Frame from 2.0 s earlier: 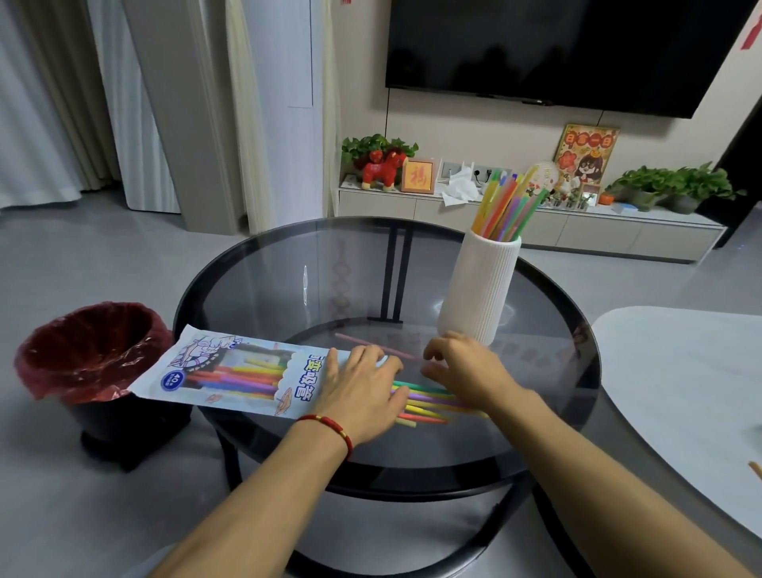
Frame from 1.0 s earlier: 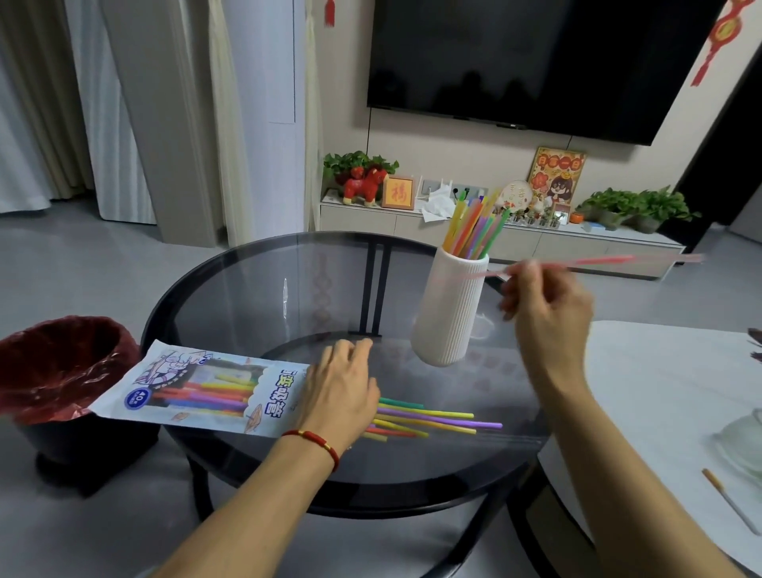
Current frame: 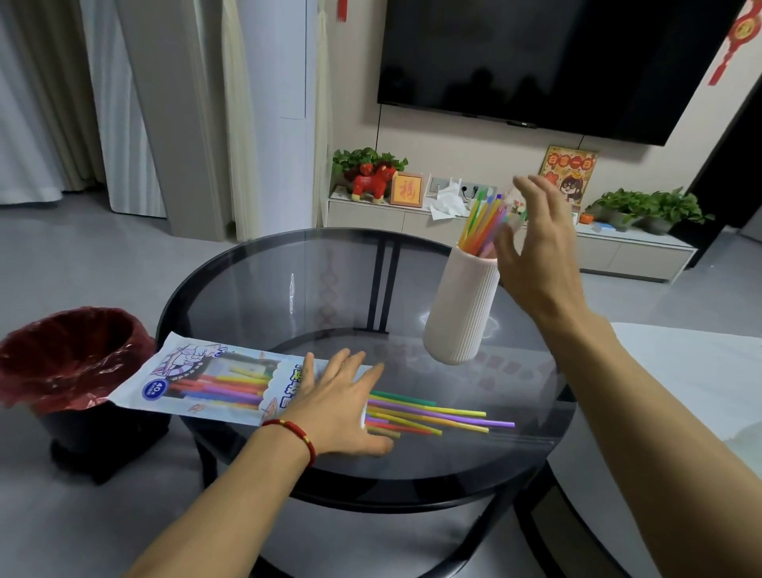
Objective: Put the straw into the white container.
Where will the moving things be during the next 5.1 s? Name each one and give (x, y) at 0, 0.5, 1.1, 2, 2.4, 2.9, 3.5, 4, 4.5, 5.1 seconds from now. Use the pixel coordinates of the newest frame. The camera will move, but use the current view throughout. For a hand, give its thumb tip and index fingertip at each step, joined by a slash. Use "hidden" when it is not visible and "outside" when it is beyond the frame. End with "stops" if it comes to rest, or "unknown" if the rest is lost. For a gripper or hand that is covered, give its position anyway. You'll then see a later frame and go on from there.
bunch of purple, green and yellow straws: (391, 406) (397, 406) (404, 404) (488, 362) (535, 323) (490, 279) (474, 307) (470, 319) (480, 348) (492, 329)
left hand: (392, 439)/(381, 360) (389, 399)/(390, 374) (379, 401)/(382, 385) (396, 381)/(395, 381) (392, 400)/(390, 382) (391, 404)/(388, 390) (394, 403)/(391, 389) (393, 405)/(391, 390) (396, 407)/(394, 392) (398, 409)/(395, 394)
right hand: (502, 223)/(515, 185) (419, 412)/(421, 392) (417, 404)/(427, 408) (419, 354)/(423, 388) (485, 314)/(472, 341) (457, 299)/(458, 323) (440, 337)/(448, 350) (437, 341)/(446, 357) (435, 356)/(442, 373) (447, 351)/(450, 370)

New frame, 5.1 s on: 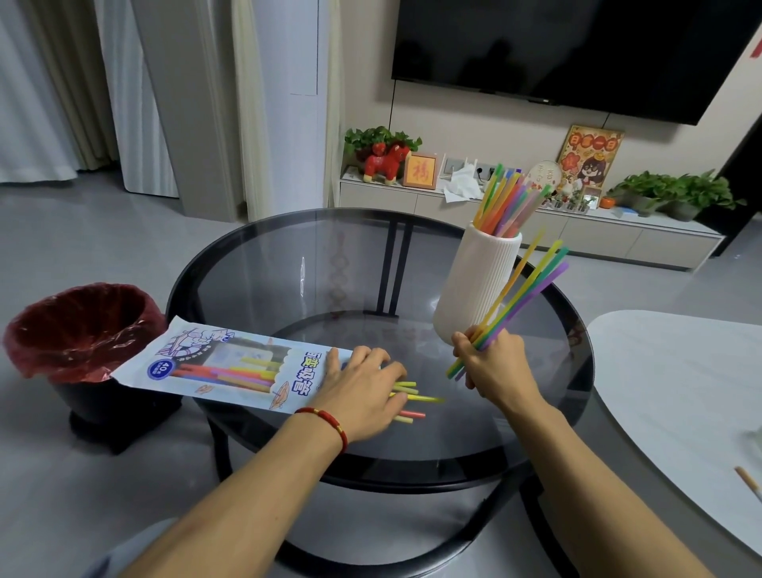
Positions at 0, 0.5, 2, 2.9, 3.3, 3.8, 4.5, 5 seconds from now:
light blue straw packaging bag: (244, 369) (244, 369) (244, 369) (273, 358) (292, 257) (260, 338) (250, 375) (250, 375)
bunch of purple, green and yellow straws: (506, 310) (638, 234) (513, 206) hidden hidden hidden hidden hidden
bunch of mostly yellow and orange straws: (298, 386) (298, 386) (298, 386) (298, 386) (322, 301) (368, 346) (509, 322) (557, 288)
left hand: (406, 388)/(404, 374) (407, 388)/(405, 374) (408, 384)/(405, 368) (384, 417)/(395, 337) (374, 363)/(430, 292) (349, 390)/(378, 312) (425, 354)/(416, 352) (412, 388)/(410, 362)
right hand: (458, 332)/(461, 351) (549, 218)/(540, 230) (507, 160)/(555, 106) (445, 349)/(429, 366) (428, 337)/(399, 356) (450, 346)/(445, 355) (581, 293)/(536, 296) (512, 287)/(500, 312)

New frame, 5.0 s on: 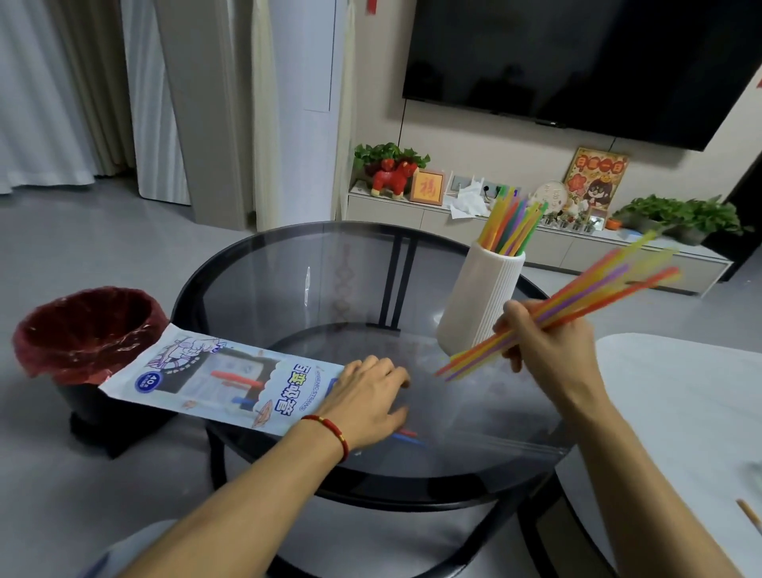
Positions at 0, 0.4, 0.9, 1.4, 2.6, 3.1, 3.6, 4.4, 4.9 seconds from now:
light blue straw packaging bag: (244, 385) (244, 385) (244, 385) (244, 385) (244, 385) (256, 386) (284, 372) (275, 332) (258, 371)
bunch of mostly yellow and orange straws: (554, 310) (510, 325) (511, 319) (624, 185) (499, 218) (501, 227) stops
bunch of red and blue straws: (317, 408) (317, 408) (317, 408) (317, 408) (317, 408) (317, 408) (348, 386) (389, 371) (514, 365)
left hand: (408, 404)/(408, 378) (410, 399)/(412, 382) (420, 394)/(423, 377) (417, 374)/(423, 357) (398, 373)/(405, 356) (376, 462)/(383, 362) (372, 418)/(408, 337) (326, 375)/(398, 320) (424, 390)/(411, 376)
right hand: (510, 307)/(497, 331) (484, 331)/(484, 352) (478, 334)/(475, 349) (561, 201)/(542, 220) (497, 199)/(519, 143) (491, 210)/(490, 182) (446, 381)/(434, 404) (445, 375)/(442, 379) (564, 332)/(536, 336)

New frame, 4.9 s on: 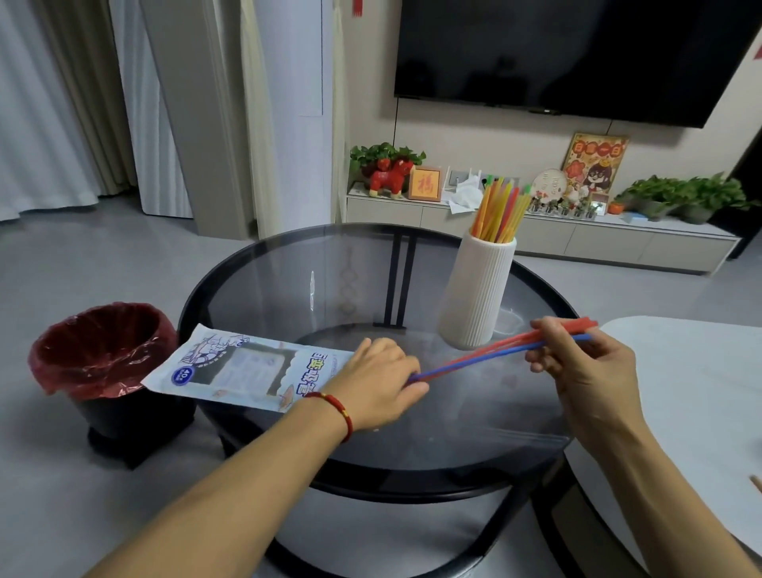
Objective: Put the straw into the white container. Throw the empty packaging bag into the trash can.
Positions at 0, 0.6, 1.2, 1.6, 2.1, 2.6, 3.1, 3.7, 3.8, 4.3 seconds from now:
light blue straw packaging bag: (272, 374) (272, 374) (272, 374) (272, 374) (272, 374) (272, 374) (276, 375) (192, 393) (156, 394) (107, 342)
bunch of red and blue straws: (500, 350) (502, 298) (594, 221) (559, 161) (519, 178) (496, 194) hidden hidden hidden hidden
left hand: (427, 384)/(415, 371) (408, 383)/(414, 363) (410, 378)/(418, 354) (408, 379)/(419, 354) (403, 376)/(414, 350) (397, 373)/(407, 349) (349, 364)/(357, 356) (188, 441)/(191, 427) (131, 430)/(142, 415) (57, 326)/(66, 330)
right hand: (558, 317)/(533, 324) (468, 319)/(475, 328) (539, 224)/(524, 236) (523, 180)/(517, 204) (509, 155)/(553, 136) (495, 178)/(507, 154) (433, 233)/(426, 226) (237, 392)/(235, 412) (210, 376)/(210, 399) (235, 384)/(229, 380)

